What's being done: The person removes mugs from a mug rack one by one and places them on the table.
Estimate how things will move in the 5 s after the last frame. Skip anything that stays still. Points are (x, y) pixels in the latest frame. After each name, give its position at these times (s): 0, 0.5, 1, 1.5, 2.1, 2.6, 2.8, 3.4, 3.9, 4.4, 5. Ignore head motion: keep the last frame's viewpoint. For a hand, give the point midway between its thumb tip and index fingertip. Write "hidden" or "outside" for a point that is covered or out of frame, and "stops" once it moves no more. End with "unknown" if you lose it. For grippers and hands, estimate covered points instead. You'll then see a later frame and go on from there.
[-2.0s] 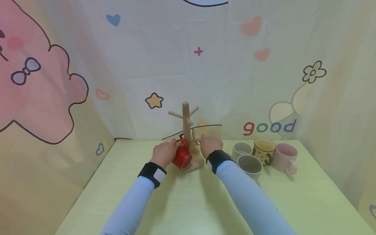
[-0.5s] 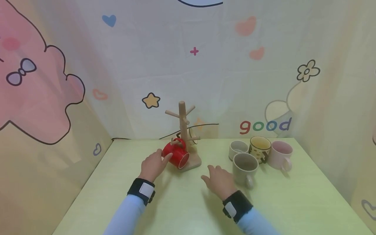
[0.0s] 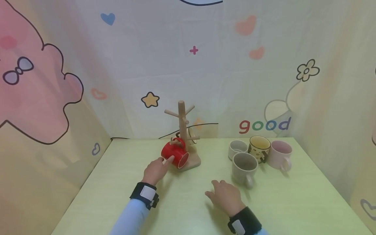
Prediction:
red mug with white interior: (175, 154) (175, 154) (175, 154) (175, 154) (173, 153) (169, 154) (167, 154) (160, 150) (169, 147) (186, 158) (202, 172)
left hand: (172, 156) (175, 156) (176, 151) (177, 150) (175, 150) (171, 151) (169, 151) (164, 148) (171, 146) (188, 155) (202, 169)

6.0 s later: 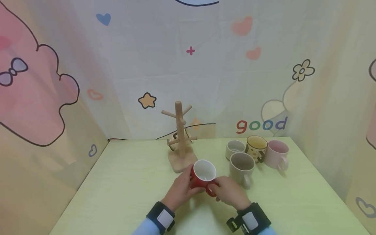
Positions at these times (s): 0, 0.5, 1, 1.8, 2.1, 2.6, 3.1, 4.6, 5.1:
red mug with white interior: (203, 176) (204, 175) (210, 166) (241, 143) (252, 140) (270, 143) (272, 156) (265, 174) (265, 174)
left hand: (204, 173) (200, 173) (183, 185) stops
right hand: (210, 183) (212, 181) (217, 172) (247, 153) (257, 151) (272, 150) (274, 164) (268, 182) (268, 182)

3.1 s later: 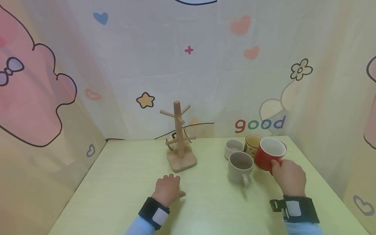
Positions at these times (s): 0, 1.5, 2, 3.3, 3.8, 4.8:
red mug with white interior: (270, 155) (264, 173) stops
right hand: (272, 163) (266, 181) (266, 181) (255, 168) (230, 162) (196, 140)

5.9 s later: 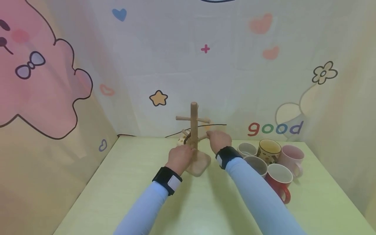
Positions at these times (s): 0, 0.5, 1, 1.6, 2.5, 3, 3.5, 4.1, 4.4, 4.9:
left hand: (194, 151) (192, 150) (180, 134) (186, 133) (183, 134) (182, 136) (182, 138) (183, 140) (184, 141) (186, 143)
right hand: (209, 137) (208, 139) (194, 152) (193, 153) (197, 152) (199, 151) (205, 148) (208, 145) (209, 143) (211, 140)

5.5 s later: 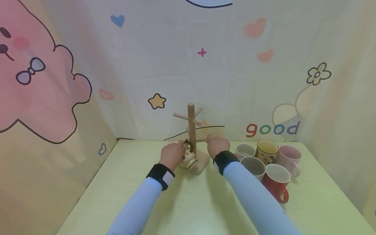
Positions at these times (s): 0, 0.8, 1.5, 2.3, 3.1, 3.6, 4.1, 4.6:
left hand: (186, 146) (186, 147) (181, 150) (179, 156) (184, 153) stops
right hand: (210, 140) (210, 141) (209, 151) (216, 196) (223, 200) stops

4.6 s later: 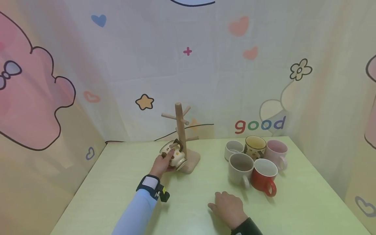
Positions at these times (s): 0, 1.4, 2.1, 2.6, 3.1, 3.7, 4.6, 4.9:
cream patterned mug with angular brown handle: (174, 155) (165, 158) (173, 166) (181, 167) (191, 173) (204, 180) stops
left hand: (176, 151) (167, 154) (173, 160) (182, 161) (193, 167) (204, 176) (203, 175) (199, 176)
right hand: (215, 199) (217, 197) (217, 193) (216, 191) (214, 187) (211, 191) (211, 186) (215, 184)

